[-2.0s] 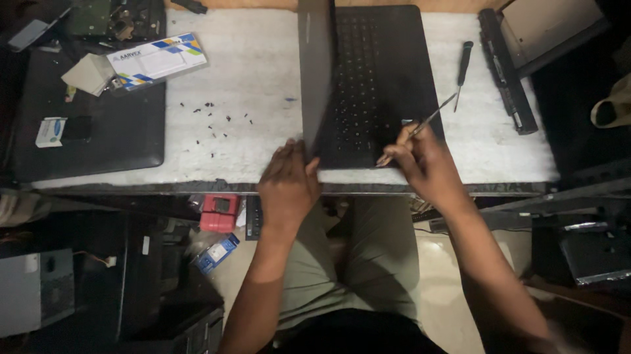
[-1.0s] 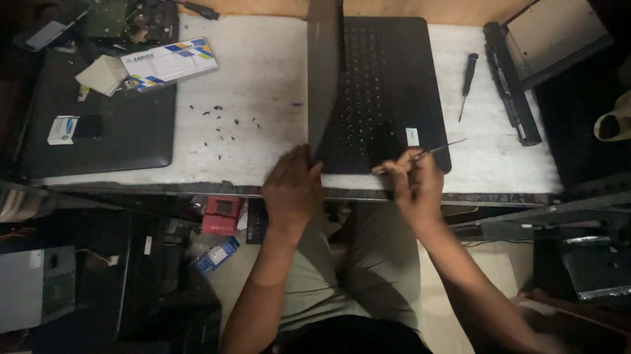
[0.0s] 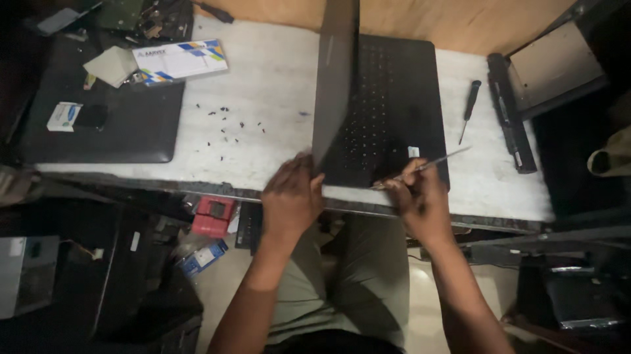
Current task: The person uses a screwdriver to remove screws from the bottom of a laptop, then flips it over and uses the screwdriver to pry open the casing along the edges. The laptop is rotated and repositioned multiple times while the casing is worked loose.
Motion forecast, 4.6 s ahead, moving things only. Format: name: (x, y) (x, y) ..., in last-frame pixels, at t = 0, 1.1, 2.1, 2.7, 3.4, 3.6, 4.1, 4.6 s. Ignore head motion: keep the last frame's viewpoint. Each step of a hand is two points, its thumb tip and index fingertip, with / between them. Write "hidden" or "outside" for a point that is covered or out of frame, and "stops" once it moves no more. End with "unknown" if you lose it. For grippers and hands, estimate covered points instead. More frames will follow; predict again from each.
thin metal pry tool: (422, 167) (410, 184) (382, 171) (369, 208) (391, 171) (384, 158) (369, 184) (367, 188)
right hand: (394, 185)/(407, 179) (383, 191)/(392, 187) (356, 183)/(365, 175) (355, 199)/(348, 200) (363, 186)/(375, 181) (357, 181)/(366, 173) (357, 184)/(361, 179) (350, 189)/(351, 189)

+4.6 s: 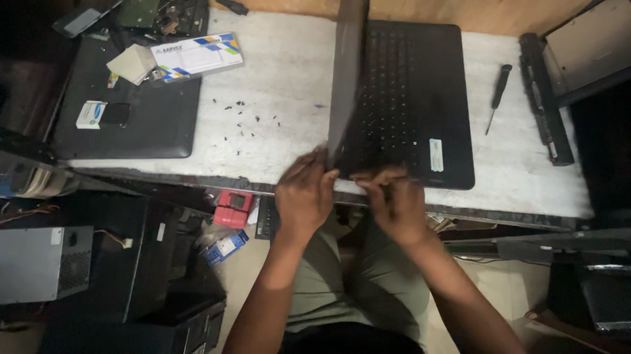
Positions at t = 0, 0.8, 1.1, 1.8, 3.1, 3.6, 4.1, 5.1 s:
thin metal pry tool: (386, 181) (357, 224) (346, 240) hidden (395, 228) (374, 236) stops
right hand: (368, 182)/(370, 183) (353, 202)/(358, 200) (339, 214)/(348, 218) (358, 200)/(359, 208) (380, 207)/(382, 217) (362, 213)/(368, 216) (364, 210)/(366, 212) (367, 209)/(369, 214)

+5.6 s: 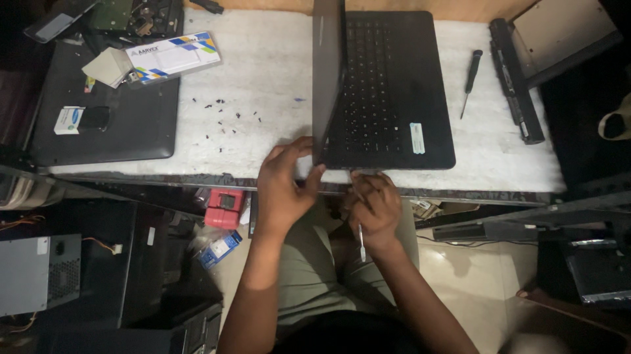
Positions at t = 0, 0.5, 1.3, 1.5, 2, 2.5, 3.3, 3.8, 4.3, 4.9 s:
open black laptop: (376, 89) (378, 89) (378, 88) (378, 88) (377, 89) (379, 89) (365, 98) (358, 86) (374, 111) (401, 58)
thin metal pry tool: (359, 220) (361, 218) (417, 225) (413, 226) (420, 204) (486, 131) (476, 149) (565, 55) outside outside
left hand: (320, 166)/(311, 137) (320, 163)/(311, 137) (318, 162)/(312, 138) (317, 163)/(311, 137) (319, 163)/(312, 137) (318, 164)/(311, 140) (293, 153)/(288, 141) (275, 131)/(275, 112) (279, 116)/(294, 103) (295, 88)/(309, 118)
right hand: (351, 193)/(356, 203) (354, 191)/(358, 200) (400, 205)/(413, 211) (391, 205)/(411, 212) (415, 188)/(414, 193) (493, 141)/(476, 149) (480, 174)/(456, 182) (553, 82)/(518, 77) (516, 67)/(485, 73) outside

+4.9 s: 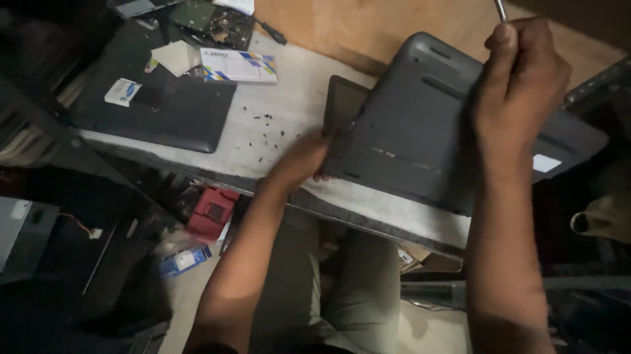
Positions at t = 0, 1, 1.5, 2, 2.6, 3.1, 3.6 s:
open black laptop: (444, 130) (432, 132) (427, 132) (428, 130) (428, 131) (430, 135) (403, 146)
thin metal pry tool: (503, 18) (472, 26) (475, 55) (498, 56) (489, 56) (530, 48) hidden
left hand: (340, 128)/(341, 156) (315, 139)/(312, 126) (314, 136)/(314, 146) (322, 143)/(317, 160) (322, 147)/(322, 148) (316, 156)/(314, 147) (306, 156)/(308, 152)
right hand: (511, 30)/(498, 49) (483, 39)/(474, 49) (491, 61)/(480, 78) (520, 62)/(508, 82) (487, 86)/(497, 78) (508, 94)/(540, 82) (572, 165)/(572, 167)

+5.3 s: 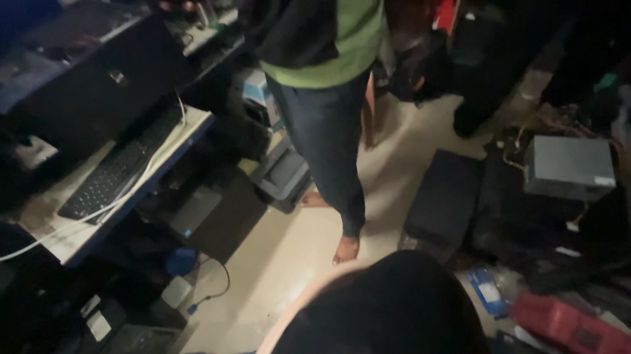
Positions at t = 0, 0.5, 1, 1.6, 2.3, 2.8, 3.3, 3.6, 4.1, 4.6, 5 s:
right hand: (457, 270)/(452, 273) (444, 286)/(440, 292) (465, 290)/(457, 295) unknown

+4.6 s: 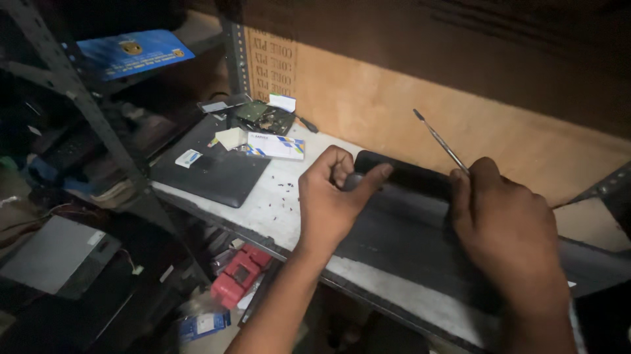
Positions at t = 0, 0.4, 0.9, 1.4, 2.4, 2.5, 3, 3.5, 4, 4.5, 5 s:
open black laptop: (434, 231) (430, 232) (426, 222) (414, 257) (411, 270) (415, 271) (400, 275) (401, 275) (426, 279) stops
thin metal pry tool: (454, 157) (472, 141) (440, 184) (496, 280) (368, 243) (350, 245) (315, 269) (323, 253) (283, 272) (264, 277) (262, 291)
left hand: (384, 170)/(349, 182) (386, 212)/(344, 181) (383, 239)/(337, 215) (361, 314)/(315, 279) outside/(301, 346) outside/(302, 353) outside outside outside outside/(302, 352) outside/(307, 353)
right hand: (459, 174)/(478, 185) (442, 182)/(481, 181) (441, 218)/(461, 221) (503, 312)/(483, 308) (343, 293)/(336, 277) (330, 291)/(325, 276) (315, 298)/(308, 289) (311, 289)/(310, 281) (289, 286)/(288, 285) (281, 298)/(289, 305) (277, 308)/(289, 315)

